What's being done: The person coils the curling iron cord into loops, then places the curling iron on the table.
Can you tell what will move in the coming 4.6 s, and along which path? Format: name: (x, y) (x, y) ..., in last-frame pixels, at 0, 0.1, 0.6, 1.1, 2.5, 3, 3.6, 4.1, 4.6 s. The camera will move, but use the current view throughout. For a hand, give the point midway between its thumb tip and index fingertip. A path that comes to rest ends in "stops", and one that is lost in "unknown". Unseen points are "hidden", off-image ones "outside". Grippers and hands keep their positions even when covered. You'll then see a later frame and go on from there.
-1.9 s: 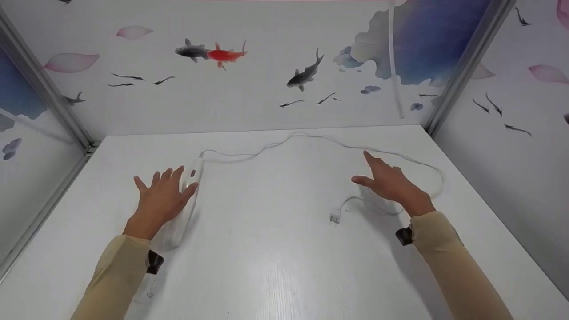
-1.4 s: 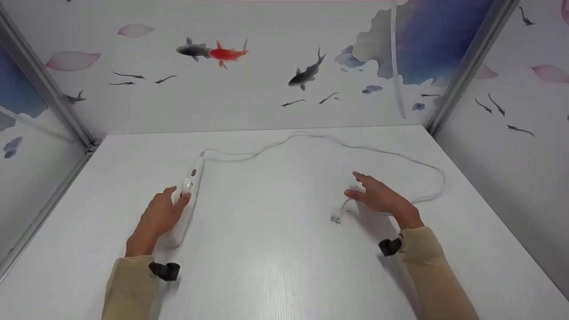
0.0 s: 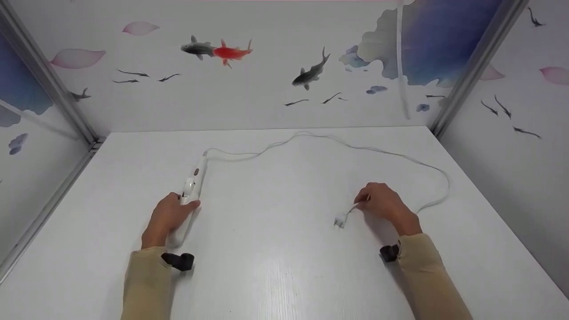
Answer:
white curling iron with cord: (189, 194) (190, 194) (188, 191) (184, 188) (203, 176) (219, 179) (231, 183) stops
left hand: (195, 203) (196, 204) (194, 203) (189, 198) (209, 182) (223, 187) (234, 190) stops
right hand: (360, 204) (361, 205) (370, 201) (386, 190) (424, 181) (404, 161) (341, 167) (307, 186) (292, 199)

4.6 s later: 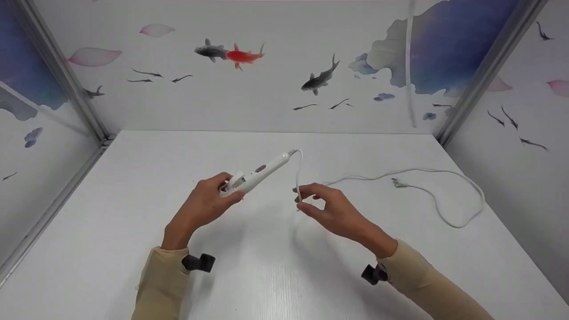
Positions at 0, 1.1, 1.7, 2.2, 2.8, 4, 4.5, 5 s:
white curling iron with cord: (242, 184) (267, 207) (281, 209) (269, 188) (276, 201) (273, 196) (274, 195) (280, 202)
left hand: (246, 191) (264, 213) (275, 216) (265, 193) (272, 205) (269, 200) (270, 200) (275, 208)
right hand: (300, 200) (292, 217) (310, 193) (313, 198) (317, 207) (314, 205) (311, 213) (319, 207)

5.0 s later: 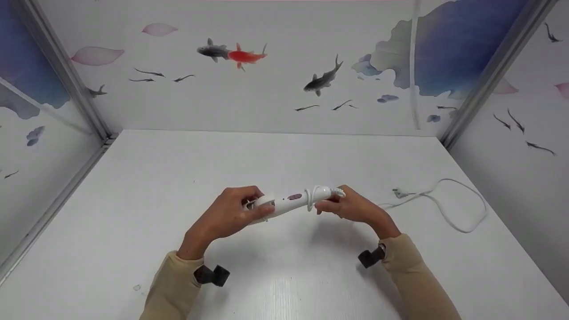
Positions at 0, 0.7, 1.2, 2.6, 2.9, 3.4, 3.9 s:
white curling iron with cord: (280, 204) (291, 220) (281, 203) (285, 203) (289, 216) (295, 222) (286, 209)
left hand: (275, 210) (283, 223) (276, 204) (278, 208) (281, 218) (288, 226) (283, 214)
right hand: (320, 209) (326, 197) (323, 204) (317, 196) (318, 202) (322, 205) (317, 202)

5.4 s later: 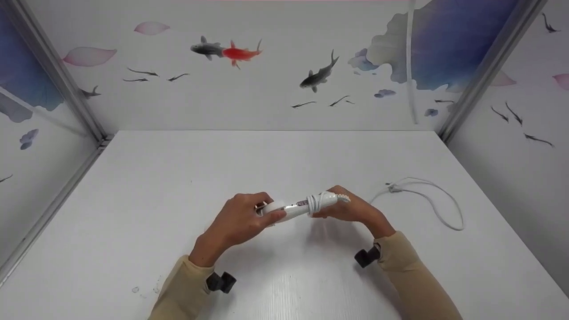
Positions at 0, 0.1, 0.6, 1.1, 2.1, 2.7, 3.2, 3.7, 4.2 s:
white curling iron with cord: (289, 211) (290, 213) (293, 222) (291, 219) (277, 194) (281, 196) (284, 201) (284, 206) (289, 208)
left hand: (283, 214) (284, 216) (285, 227) (284, 223) (270, 199) (274, 201) (278, 206) (279, 210) (282, 213)
right hand: (317, 215) (320, 213) (318, 208) (313, 204) (303, 208) (309, 211) (316, 199) (316, 192) (303, 174)

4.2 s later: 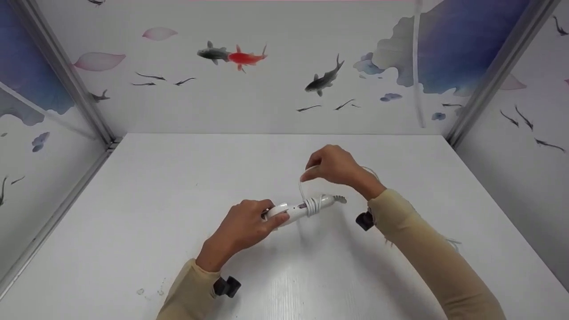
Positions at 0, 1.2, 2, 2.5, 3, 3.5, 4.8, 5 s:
white curling iron with cord: (293, 212) (274, 193) (270, 192) (280, 200) (285, 208) (295, 225) (283, 200) (279, 195)
left hand: (286, 217) (270, 201) (264, 198) (274, 205) (278, 213) (289, 230) (277, 205) (274, 201)
right hand: (307, 179) (293, 178) (302, 209) (303, 215) (306, 210) (317, 214) (307, 205) (305, 206)

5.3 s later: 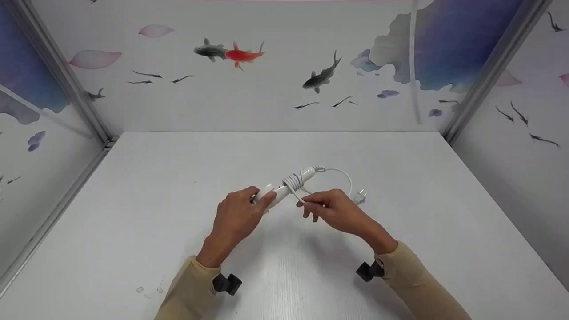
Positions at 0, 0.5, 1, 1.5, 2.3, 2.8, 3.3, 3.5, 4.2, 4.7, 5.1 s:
white curling iron with cord: (279, 193) (282, 195) (285, 198) (293, 218) (296, 225) (290, 211) (284, 200) (281, 197) (279, 196) (282, 197) (285, 199)
left hand: (273, 198) (277, 199) (279, 203) (286, 221) (289, 229) (284, 218) (277, 205) (275, 203) (274, 201) (277, 201) (280, 204)
right hand: (304, 207) (308, 217) (312, 219) (321, 217) (316, 200) (309, 201) (307, 203) (307, 207) (312, 214) (312, 227) (312, 223)

